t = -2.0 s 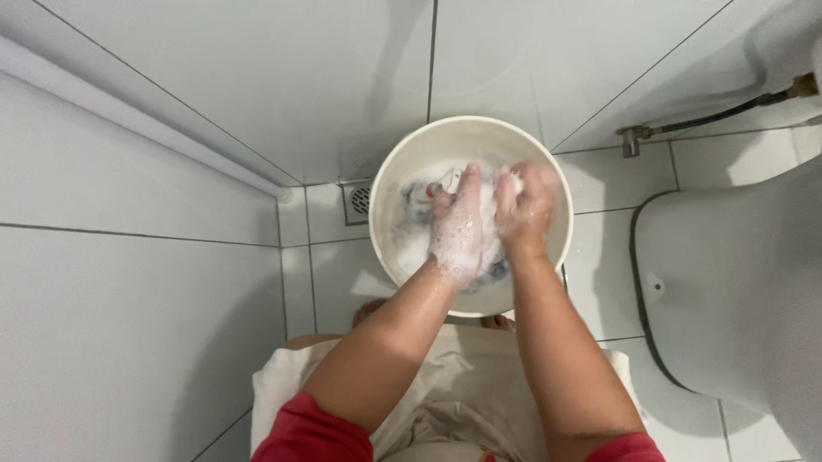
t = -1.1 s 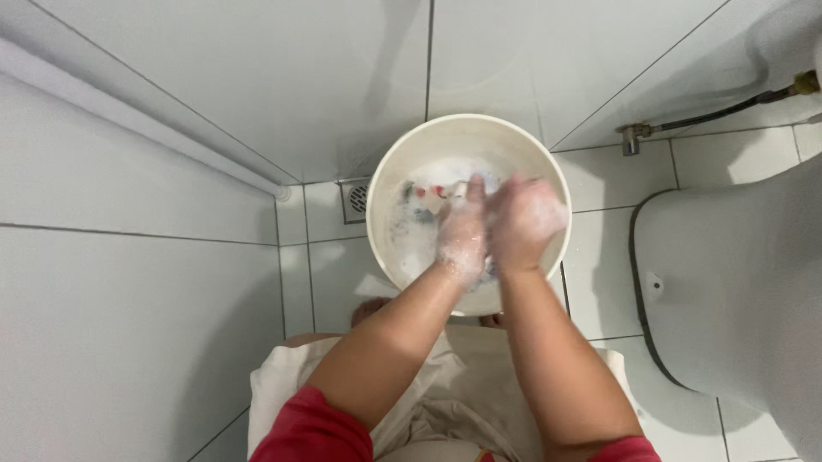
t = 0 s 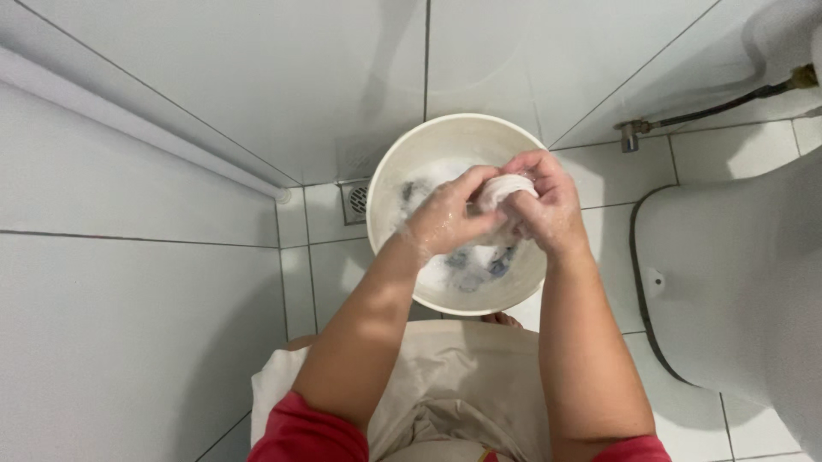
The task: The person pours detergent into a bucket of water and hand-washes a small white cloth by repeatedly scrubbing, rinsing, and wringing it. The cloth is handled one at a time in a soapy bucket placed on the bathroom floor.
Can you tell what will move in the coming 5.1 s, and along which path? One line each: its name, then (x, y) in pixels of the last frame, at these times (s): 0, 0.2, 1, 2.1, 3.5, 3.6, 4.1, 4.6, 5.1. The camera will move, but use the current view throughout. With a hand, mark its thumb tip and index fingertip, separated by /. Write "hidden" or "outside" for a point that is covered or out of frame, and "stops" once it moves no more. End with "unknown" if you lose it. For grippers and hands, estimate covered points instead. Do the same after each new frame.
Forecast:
small white cloth: (505, 199) (494, 199) (497, 217) (483, 215) (515, 197) (493, 223) (468, 183) (499, 216) (502, 201)
left hand: (498, 212)/(498, 170) (485, 179)/(492, 155) (497, 194)/(503, 197) (481, 183)/(495, 193) (500, 176)/(516, 186) (509, 179)/(512, 178) (444, 140)/(444, 133) (488, 188)/(497, 205) (509, 215)/(506, 185)
right hand: (513, 195)/(509, 170) (505, 213)/(504, 188) (506, 188)/(509, 204) (484, 201)/(488, 208) (517, 166)/(523, 156) (517, 178)/(510, 169) (501, 198)/(505, 182) (476, 195)/(476, 195) (520, 178)/(524, 175)

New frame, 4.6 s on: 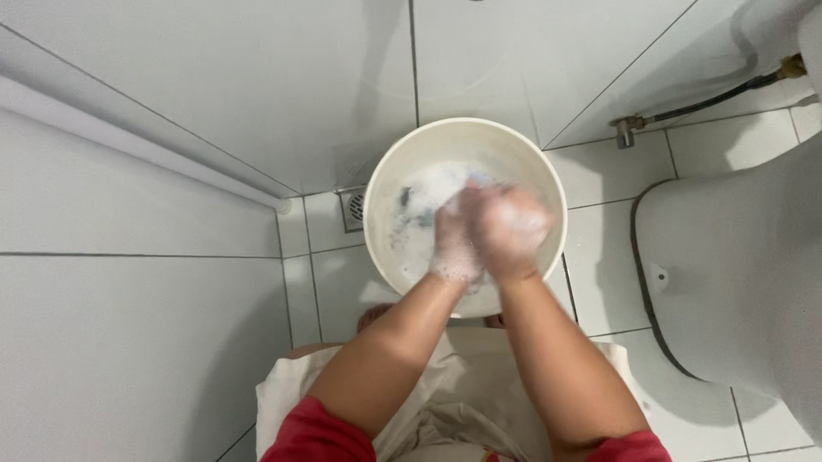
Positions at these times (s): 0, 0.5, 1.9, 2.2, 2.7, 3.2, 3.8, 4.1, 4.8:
small white cloth: (493, 218) (495, 204) (503, 194) (478, 192) (489, 224) (450, 224) (448, 211) (447, 203) (497, 163)
left hand: (481, 191)/(492, 208) (500, 218)/(497, 188) (468, 182)/(467, 182) (463, 165)/(453, 162) (477, 188)/(501, 180) (442, 200)/(431, 199) (433, 225)/(431, 210) (473, 225)/(447, 169) (495, 156)/(498, 119)
right hand: (468, 199)/(468, 199) (512, 180)/(516, 176) (607, 147)/(577, 147) (503, 186)/(505, 184) (489, 185)/(487, 199) (464, 203)/(457, 206) (454, 246)/(460, 243) (442, 192)/(451, 190) (490, 209)/(531, 166)

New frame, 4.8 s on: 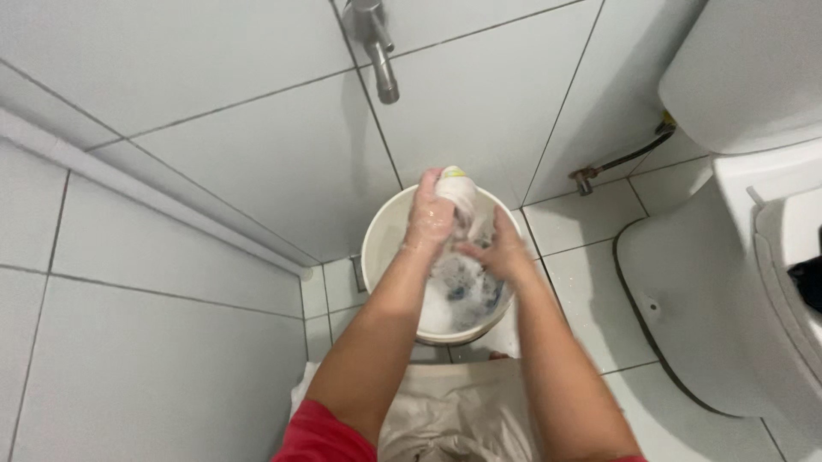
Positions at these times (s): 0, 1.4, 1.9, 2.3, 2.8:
small white cloth: (460, 205) (464, 224) (470, 227) (475, 240) (477, 233)
left hand: (453, 198)/(453, 172) (446, 206)/(448, 207) (464, 236)/(459, 217) (479, 266)/(480, 253) (468, 246)/(466, 222)
right hand: (462, 242)/(493, 208) (460, 224)/(472, 210) (473, 211)/(472, 206) (467, 229)/(465, 224) (480, 212)/(481, 207)

